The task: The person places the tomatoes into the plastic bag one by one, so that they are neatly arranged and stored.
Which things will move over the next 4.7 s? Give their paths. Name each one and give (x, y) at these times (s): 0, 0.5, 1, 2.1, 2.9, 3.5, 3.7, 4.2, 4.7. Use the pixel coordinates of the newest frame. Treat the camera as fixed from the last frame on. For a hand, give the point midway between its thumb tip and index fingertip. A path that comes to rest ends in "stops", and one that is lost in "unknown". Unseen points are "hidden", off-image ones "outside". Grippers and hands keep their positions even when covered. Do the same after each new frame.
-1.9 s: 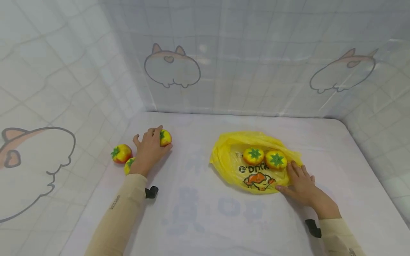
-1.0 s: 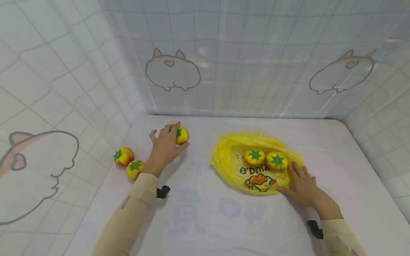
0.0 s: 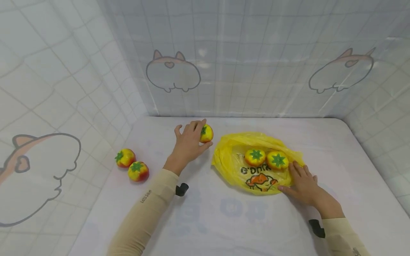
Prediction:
yellow-red toy tomato: (206, 134) (215, 135) (225, 141) (238, 149) (237, 155) stops
left hand: (203, 132) (214, 135) (224, 140) (238, 148) (236, 155) (237, 155) (237, 155) (237, 155) (231, 151)

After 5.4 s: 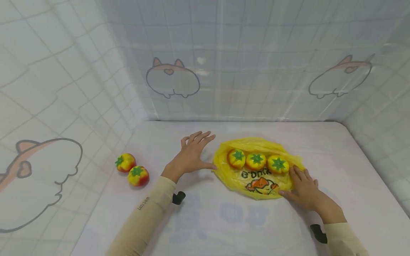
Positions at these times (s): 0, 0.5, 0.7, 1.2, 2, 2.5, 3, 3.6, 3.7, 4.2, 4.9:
yellow-red toy tomato: (138, 176) (138, 176) (138, 176) (138, 176) (138, 176) (138, 176) (140, 175) (144, 171) (146, 168) (163, 160) (190, 152)
left hand: (211, 153) (199, 153) (194, 152) (176, 150) (146, 163) (140, 167) (141, 173) (143, 170) (146, 167) (164, 160) (192, 153)

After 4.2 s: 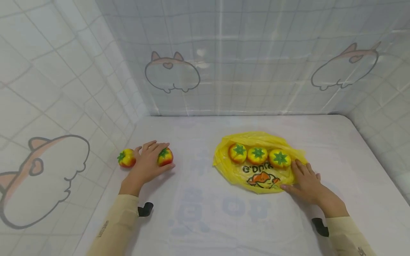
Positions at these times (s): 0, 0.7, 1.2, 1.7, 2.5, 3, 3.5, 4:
yellow-red toy tomato: (164, 156) (190, 148) (210, 144) (235, 146) (266, 160) (273, 171) stops
left hand: (165, 156) (193, 148) (213, 145) (239, 148) (270, 163) (280, 176) stops

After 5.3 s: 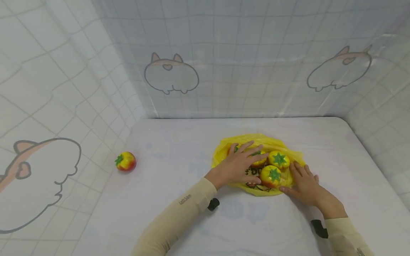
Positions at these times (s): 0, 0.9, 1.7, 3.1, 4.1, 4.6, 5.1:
left hand: (261, 169) (240, 154) (212, 145) (163, 142) (125, 149) (120, 154) (118, 155)

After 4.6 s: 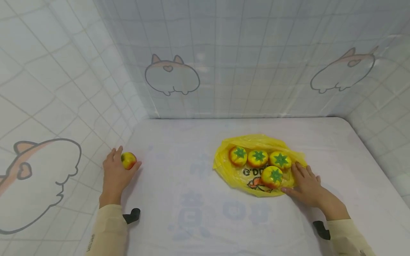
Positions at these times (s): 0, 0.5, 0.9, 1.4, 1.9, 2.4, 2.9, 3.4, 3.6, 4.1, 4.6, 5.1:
yellow-red toy tomato: (127, 161) (127, 161) (127, 160) (131, 152) (147, 144) (166, 139) (184, 138) (206, 143) (214, 145) (230, 152) (245, 161) (252, 172)
left hand: (122, 155) (120, 156) (120, 155) (126, 147) (143, 140) (165, 137) (183, 136) (207, 142) (215, 145) (232, 153) (247, 163) (254, 176)

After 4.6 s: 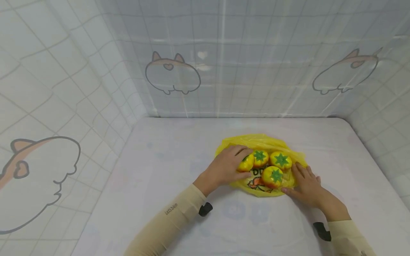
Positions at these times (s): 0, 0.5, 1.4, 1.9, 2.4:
yellow-red toy tomato: (245, 161) (252, 173) (252, 176) stops
left hand: (248, 164) (255, 176) (254, 182) (253, 179) (224, 161)

